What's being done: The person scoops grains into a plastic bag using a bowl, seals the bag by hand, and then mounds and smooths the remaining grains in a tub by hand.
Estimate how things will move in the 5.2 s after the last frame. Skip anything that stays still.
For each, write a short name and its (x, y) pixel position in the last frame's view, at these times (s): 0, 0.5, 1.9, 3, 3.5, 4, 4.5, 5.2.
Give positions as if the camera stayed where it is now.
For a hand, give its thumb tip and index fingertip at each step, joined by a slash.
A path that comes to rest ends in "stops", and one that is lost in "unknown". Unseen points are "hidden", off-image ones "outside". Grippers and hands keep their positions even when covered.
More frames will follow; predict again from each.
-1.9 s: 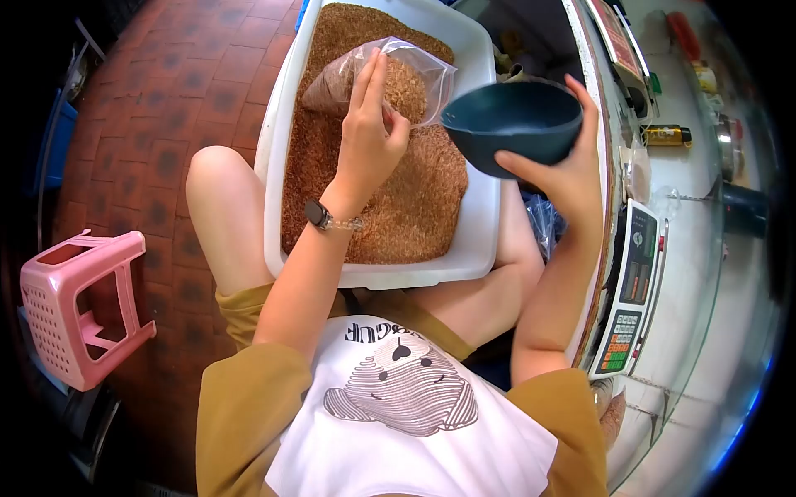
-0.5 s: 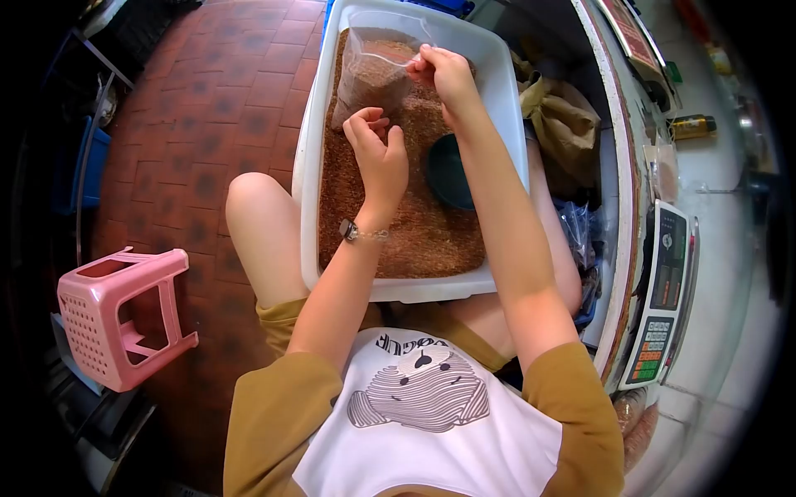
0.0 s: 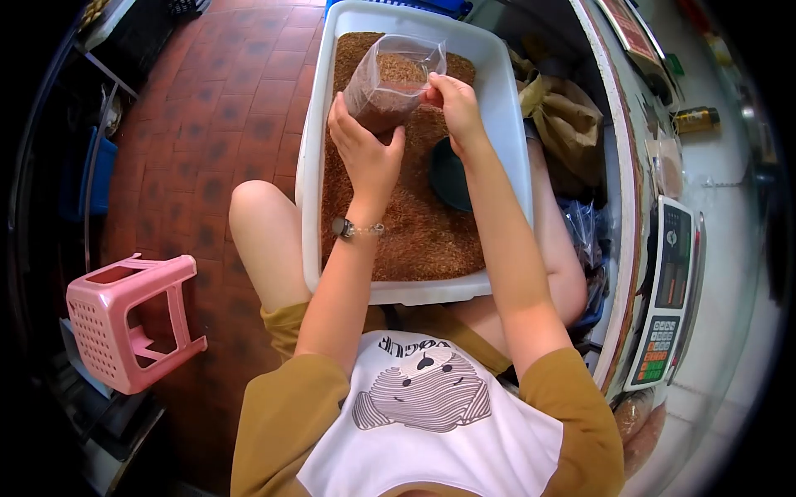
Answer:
clear plastic zip bag of grains: (389, 82) (388, 72) hidden hidden hidden hidden (384, 123) (383, 116)
dark teal plastic bowl: (453, 174) (458, 177) (466, 187) hidden hidden (435, 200) (432, 186) (451, 182)
left hand: (400, 128)/(344, 94) (397, 106)/(358, 58) (403, 106)/(386, 65) unknown
right hand: (432, 74)/(423, 92) (481, 181)/(494, 160) (473, 223)/(464, 210) unknown

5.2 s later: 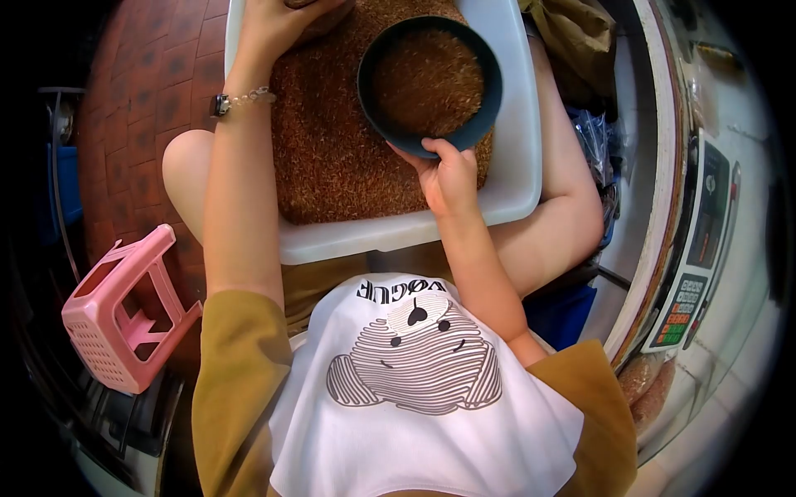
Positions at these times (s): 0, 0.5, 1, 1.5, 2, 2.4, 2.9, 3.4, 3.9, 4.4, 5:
clear plastic zip bag of grains: (321, 15) (320, 17) (320, 18) (323, 22) (321, 20) (320, 19) (316, 7) outside outside stops
dark teal plastic bowl: (429, 86) (406, 94) (401, 98) (398, 98) (404, 98) (394, 103) (417, 73) (405, 68) (394, 76) (395, 76) (388, 79)
right hand: (426, 140)/(426, 112) (407, 145)/(393, 126) (409, 149)/(398, 126) (409, 147)/(405, 123) (406, 149)/(397, 127) (403, 155)/(393, 130) (412, 130)/(402, 110) (403, 121)/(389, 112) (399, 123)/(388, 110) (398, 124)/(389, 113) (392, 133)/(383, 116)

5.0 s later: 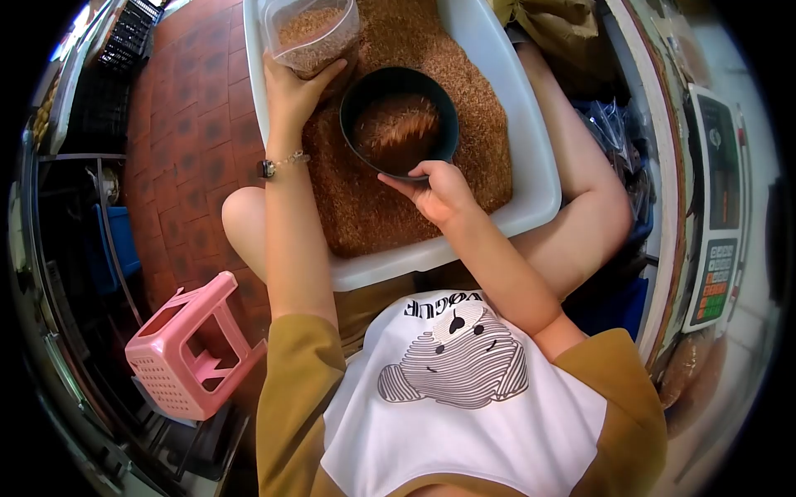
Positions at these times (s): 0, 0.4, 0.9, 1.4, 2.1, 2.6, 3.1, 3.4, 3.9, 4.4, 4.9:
clear plastic zip bag of grains: (315, 41) (314, 60) hidden hidden hidden hidden (316, 35) stops
dark teal plastic bowl: (399, 122) (419, 148) (400, 207) (397, 213) (397, 216) (395, 211) (407, 201) (448, 180) (475, 197) (486, 153) (501, 25)
left hand: (341, 64)/(288, 41) (345, 66)/(308, 35) (341, 63)/(315, 36) (339, 62)/(304, 32) (336, 59)/(257, 42) (344, 59)/(309, 34) (349, 77)/(269, 42) (325, 110)/(289, 79) (392, 143)/(424, 124) (371, 98)/(418, 85) (310, 83)/(262, 80)
right hand: (412, 168)/(403, 154) (446, 208)/(441, 173) (433, 261)/(425, 217) (434, 265)/(418, 226) (432, 277)/(434, 213) (428, 277)/(427, 211) (469, 255)/(433, 217) (499, 231)/(478, 180) (476, 301)/(584, 161) (486, 250)/(575, 129) (509, 91)/(582, 0)

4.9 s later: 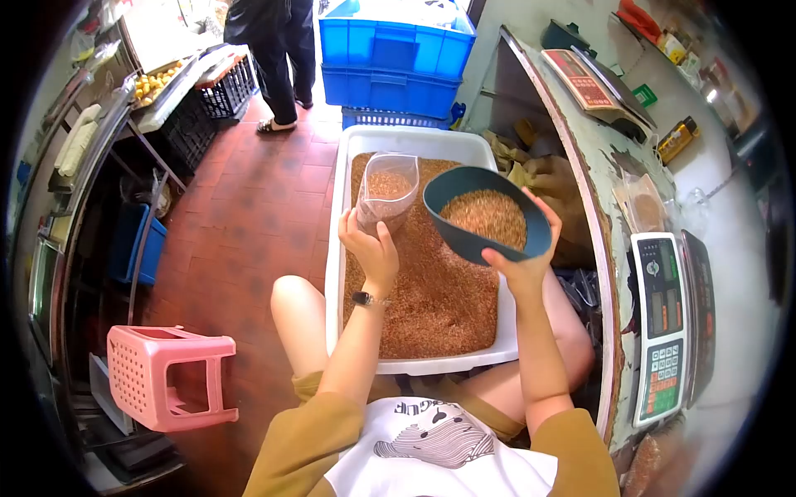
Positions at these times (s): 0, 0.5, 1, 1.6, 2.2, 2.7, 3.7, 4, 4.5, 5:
dark teal plastic bowl: (486, 217) (442, 176) (422, 169) (421, 158) (422, 155) (466, 199) (450, 178) (423, 161) (410, 159) (399, 153)
left hand: (378, 224)/(352, 210) (400, 227)/(366, 203) (405, 227)/(366, 205) unknown
right hand: (481, 252)/(537, 198) (443, 200)/(470, 143) (430, 192)/(436, 129) (431, 182)/(435, 116) (430, 182)/(431, 115) (452, 221)/(509, 185) (443, 205)/(484, 149) (425, 183)/(439, 122) (423, 179)/(407, 122) (411, 176)/(400, 110)

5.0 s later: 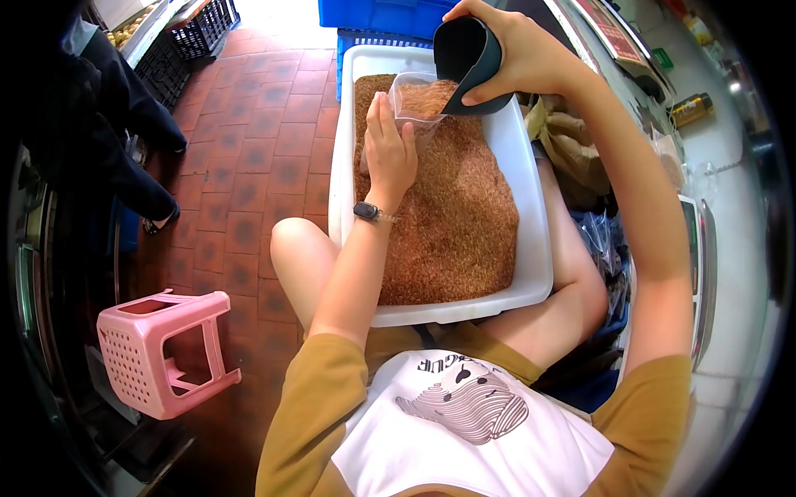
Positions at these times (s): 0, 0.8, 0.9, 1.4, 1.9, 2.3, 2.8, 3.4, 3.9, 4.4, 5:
clear plastic zip bag of grains: (414, 107) (410, 110) (415, 111) (413, 105) (412, 107) (415, 104) (416, 111) (420, 121) (532, 157) (511, 239) (510, 237)
dark teal plastic bowl: (471, 66) (538, 105) (537, 103) (489, 62) (437, 65) (511, 86) (466, 143) stops
left hand: (408, 121)/(384, 95) (388, 108)/(386, 100) (394, 111)/(392, 105) (425, 130)/(377, 89) (424, 130)/(379, 90) (413, 118)/(385, 91) (405, 111)/(394, 97) (409, 122)/(400, 125) (498, 135)/(504, 135) (462, 229)/(463, 226) (484, 229)/(490, 221)
right hand: (474, 96)/(458, 19) (549, 119)/(560, 69) (547, 117)/(559, 67) (497, 85)/(507, 14) (458, 96)/(404, 31) (493, 109)/(551, 73) (437, 78)/(450, 75) (442, 79)/(442, 85) (587, 149)/(605, 138) (551, 236)/(557, 225) (543, 239)/(546, 233)

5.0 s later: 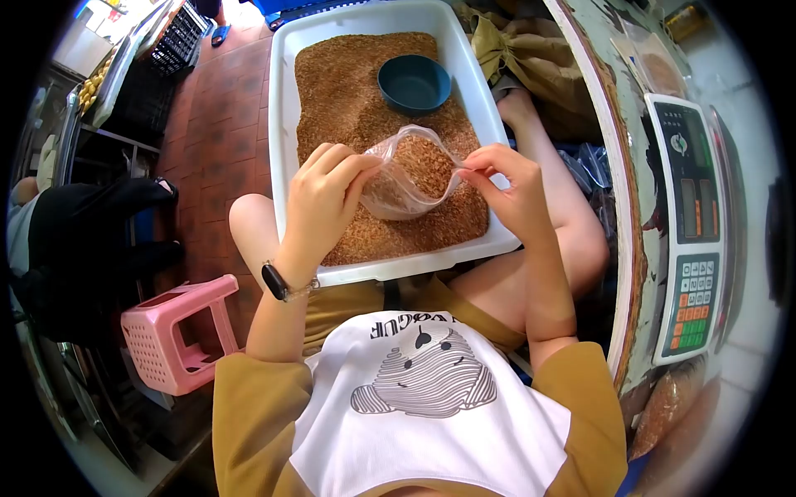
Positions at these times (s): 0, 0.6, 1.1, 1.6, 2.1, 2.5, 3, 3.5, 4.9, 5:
clear plastic zip bag of grains: (409, 174) (410, 176) (415, 176) (418, 179) (415, 183) (412, 173) (390, 179) (396, 176) (406, 174) (405, 175)
left hand: (368, 171)/(372, 161) (354, 166)/(358, 160) (376, 160)/(379, 153) (393, 172)/(398, 156) (392, 172)/(396, 160) (406, 191)/(383, 127) (388, 191)/(366, 127) (388, 195)/(368, 132) (384, 187)/(376, 150) (378, 180)/(375, 154)
right hand: (464, 171)/(469, 163) (478, 156)/(483, 154) (466, 155)/(467, 151) (447, 169)/(449, 157) (442, 169)/(448, 156) (449, 168)/(440, 122) (411, 172)/(409, 162) (395, 183)/(389, 170) (373, 95)/(374, 93) (394, 107)/(391, 106)

